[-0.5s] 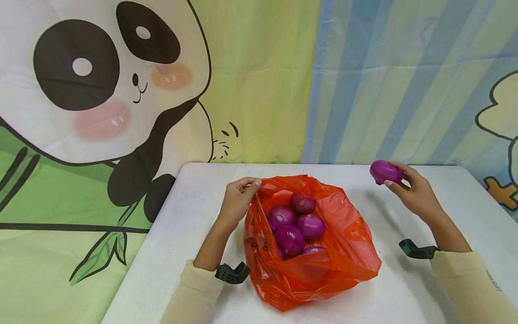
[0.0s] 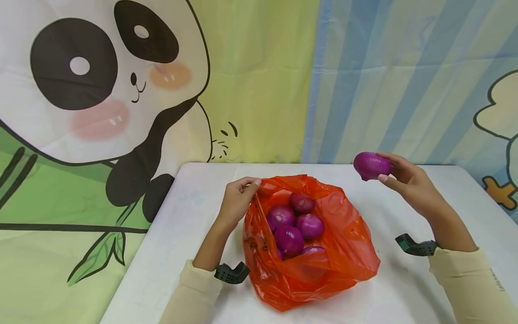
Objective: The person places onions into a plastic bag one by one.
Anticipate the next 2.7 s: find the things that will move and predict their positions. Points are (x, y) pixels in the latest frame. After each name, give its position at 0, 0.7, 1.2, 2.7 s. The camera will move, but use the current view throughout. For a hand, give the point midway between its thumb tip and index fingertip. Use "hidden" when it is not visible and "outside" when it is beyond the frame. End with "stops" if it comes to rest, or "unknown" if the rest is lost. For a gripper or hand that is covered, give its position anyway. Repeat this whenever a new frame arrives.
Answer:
purple onion: (372, 166) (340, 178) (304, 197) (273, 203)
right hand: (377, 167) (348, 179) (311, 195) (283, 201)

